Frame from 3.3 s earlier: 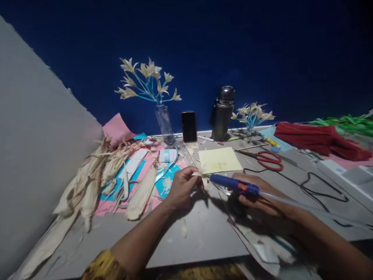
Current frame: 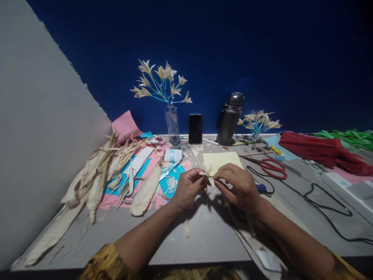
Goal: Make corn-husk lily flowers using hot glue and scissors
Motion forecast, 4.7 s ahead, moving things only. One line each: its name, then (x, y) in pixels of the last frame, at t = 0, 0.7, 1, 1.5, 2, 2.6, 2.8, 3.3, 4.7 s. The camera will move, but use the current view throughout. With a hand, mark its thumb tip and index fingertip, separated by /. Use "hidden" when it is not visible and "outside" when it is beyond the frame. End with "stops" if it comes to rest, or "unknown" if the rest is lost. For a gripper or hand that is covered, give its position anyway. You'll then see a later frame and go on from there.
small corn-husk lily flower: (210, 176) (211, 179) (212, 179) (213, 179) (213, 178) (212, 180) (213, 179) (215, 179) (217, 181)
left hand: (212, 177)/(207, 183) (210, 183)/(209, 187) (208, 183)/(210, 187) (209, 182)/(212, 187) (209, 182)/(213, 188) (207, 183)/(211, 190) (209, 183)/(212, 190) (210, 184)/(213, 189) (211, 184)/(215, 188)
right hand: (217, 179)/(216, 183) (218, 180)/(217, 185) (219, 180)/(218, 184) (216, 181)/(216, 183) (214, 181)/(216, 182) (213, 181)/(214, 182) (213, 180)/(215, 181) (213, 182)/(216, 183) (216, 190)/(214, 182)

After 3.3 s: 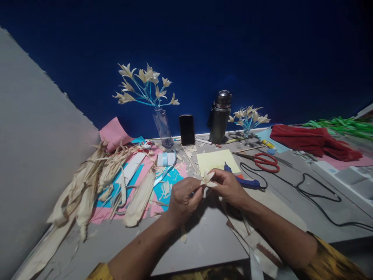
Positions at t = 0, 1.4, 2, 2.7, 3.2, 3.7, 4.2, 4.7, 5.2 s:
left hand: (202, 186)/(205, 192) (204, 187)/(208, 191) (206, 188)/(206, 190) (207, 189)/(201, 185) (207, 189)/(202, 190) (202, 188)/(203, 188) (199, 187)/(205, 190) (199, 187)/(205, 190) (197, 185)/(201, 188)
right hand: (205, 185)/(209, 184) (209, 193)/(207, 184) (208, 190)/(210, 186) (207, 187)/(210, 186) (205, 188)/(210, 187) (208, 184)/(207, 186) (212, 185)/(208, 189) (211, 185)/(208, 191) (208, 182)/(206, 189)

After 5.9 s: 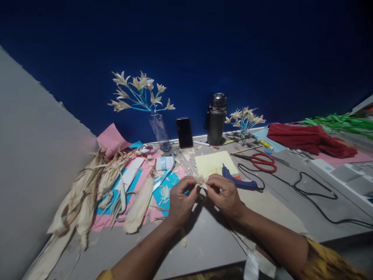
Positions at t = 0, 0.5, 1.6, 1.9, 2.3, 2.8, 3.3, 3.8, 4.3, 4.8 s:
small corn-husk lily flower: (200, 183) (200, 184) (196, 180) (198, 181) (199, 182) (203, 186) (200, 185) (200, 186) (197, 179) (187, 176)
left hand: (198, 186)/(200, 187) (194, 186)/(198, 191) (191, 184)/(195, 187) (192, 184)/(195, 188) (191, 184)/(195, 188) (199, 188)/(202, 193) (194, 186)/(197, 189) (194, 187)/(195, 191) (191, 187)/(192, 192) (184, 180)/(187, 183)
right hand: (207, 185)/(206, 192) (206, 186)/(204, 192) (202, 186)/(198, 187) (204, 183)/(204, 188) (206, 181)/(207, 189) (206, 183)/(213, 192) (209, 191)/(205, 186) (206, 189)/(204, 192) (212, 182)/(211, 184) (218, 173)/(217, 178)

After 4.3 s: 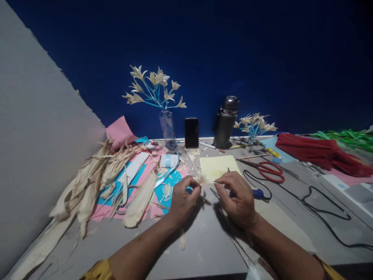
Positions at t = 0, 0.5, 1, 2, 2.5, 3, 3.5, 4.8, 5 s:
small corn-husk lily flower: (202, 180) (192, 175) (193, 176) (181, 164) (175, 170) (185, 180) (192, 185) (194, 189) (191, 185)
left hand: (195, 187)/(196, 192) (188, 179)/(191, 183) (189, 180)/(190, 185) (176, 170)/(180, 172) (172, 174)/(174, 177) (178, 183)/(182, 183) (187, 189)/(188, 189) (191, 189)/(189, 192) (190, 187)/(187, 188)
right hand: (219, 184)/(217, 186) (225, 176)/(223, 181) (223, 175)/(222, 179) (226, 172)/(226, 177) (266, 220)/(267, 221) (193, 206)/(196, 204) (190, 191)/(192, 195) (195, 189)/(197, 198) (193, 190)/(194, 197)

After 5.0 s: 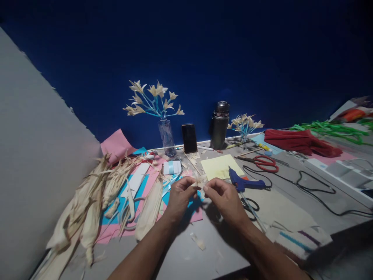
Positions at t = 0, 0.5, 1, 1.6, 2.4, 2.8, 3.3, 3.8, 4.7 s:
small corn-husk lily flower: (201, 184) (194, 180) (200, 184) (202, 186) (203, 187) (198, 183) (202, 185) (201, 193) (203, 187)
right hand: (205, 188)/(206, 194) (213, 194)/(217, 201) (205, 182)/(201, 178) (203, 183)/(207, 188) (205, 177)/(207, 187) (210, 170)/(213, 178) (204, 189)/(205, 191) (202, 194)/(205, 193) (206, 189)/(206, 189)

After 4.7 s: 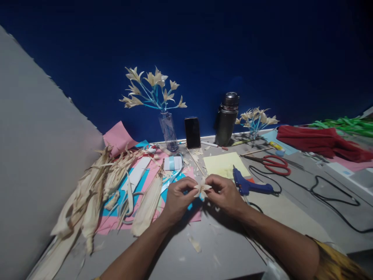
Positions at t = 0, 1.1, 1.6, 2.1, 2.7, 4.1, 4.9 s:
small corn-husk lily flower: (202, 189) (200, 195) (203, 200) (202, 193) (203, 189) (198, 187) (209, 213)
left hand: (200, 190)/(198, 195) (202, 199)/(196, 197) (204, 204)/(197, 199) (206, 202)/(197, 196) (203, 193)/(201, 198) (200, 192)/(198, 193) (209, 211)/(206, 213)
right hand: (205, 191)/(205, 192) (203, 198)/(203, 199) (203, 203)/(203, 201) (201, 199)/(203, 196) (202, 192)/(205, 191) (203, 194)/(202, 192) (213, 208)/(207, 210)

